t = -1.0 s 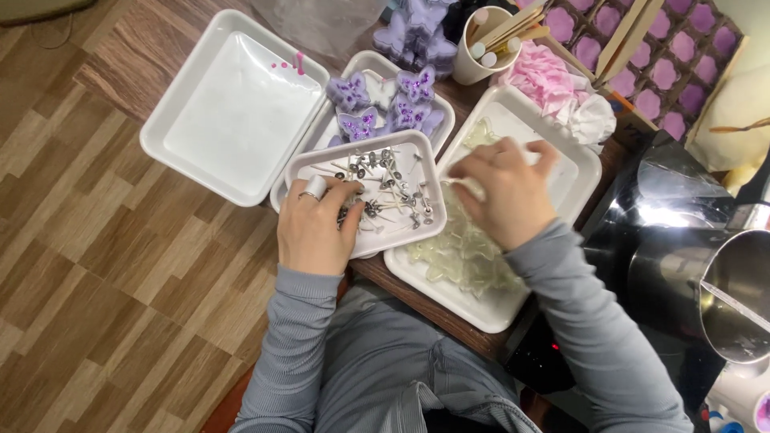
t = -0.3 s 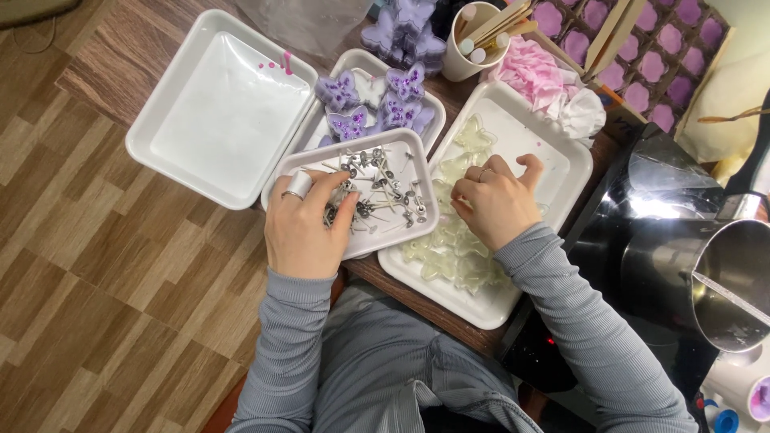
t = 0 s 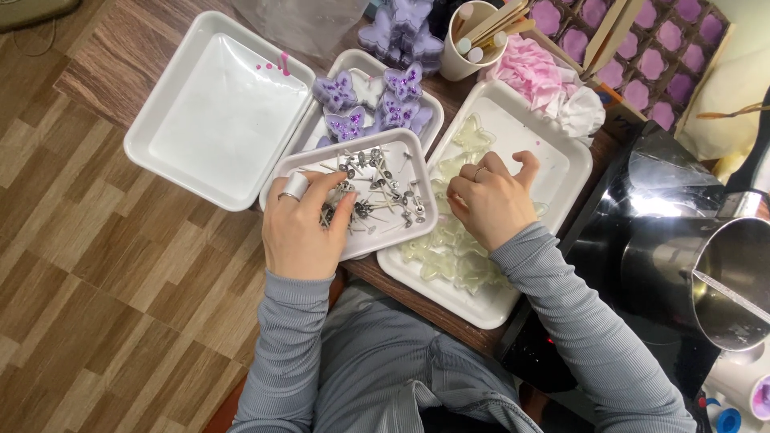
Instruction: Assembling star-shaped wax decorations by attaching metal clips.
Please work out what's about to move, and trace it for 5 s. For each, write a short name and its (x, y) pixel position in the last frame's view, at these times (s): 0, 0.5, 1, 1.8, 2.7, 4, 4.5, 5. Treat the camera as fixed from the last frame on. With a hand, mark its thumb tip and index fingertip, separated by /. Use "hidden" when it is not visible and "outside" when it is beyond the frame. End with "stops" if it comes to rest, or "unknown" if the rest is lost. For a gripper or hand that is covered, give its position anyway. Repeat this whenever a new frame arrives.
bunch of wicks with metal tabs: (338, 202) (338, 202) (337, 203) (341, 212) (337, 210) (329, 214) (310, 220) (309, 220)
left hand: (352, 196)/(342, 175) (352, 196)/(339, 175) (350, 196)/(337, 175) (342, 207)/(335, 185) (337, 192)/(330, 181) (330, 191)/(322, 183) (313, 192)/(304, 186) (320, 202)/(313, 187)
right hand: (455, 195)/(461, 196) (455, 196)/(460, 198) (456, 197)/(461, 198) (367, 205)/(371, 194) (356, 207)/(360, 195) (345, 212)/(353, 201) (335, 211)/(347, 200) (351, 205)/(356, 197)

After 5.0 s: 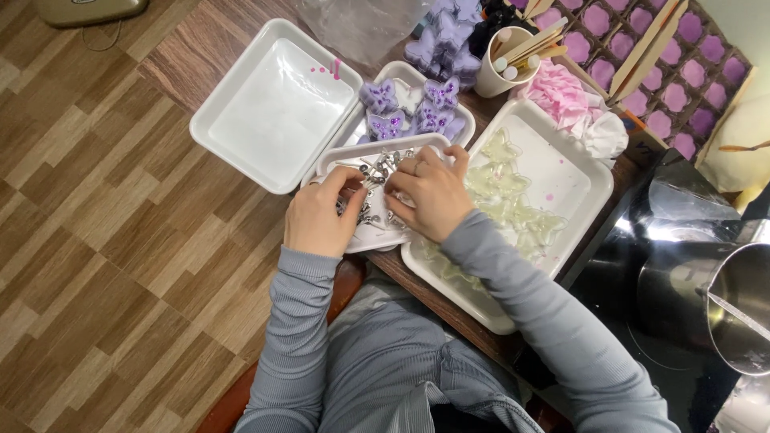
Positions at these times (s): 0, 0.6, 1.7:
bunch of wicks with metal tabs: (351, 207) (353, 205) (367, 204)
left hand: (364, 191)/(359, 177) (367, 194)/(364, 178) (376, 203)/(378, 189)
right hand: (389, 199)/(394, 193) (405, 206)/(405, 197) (406, 225)/(404, 219)

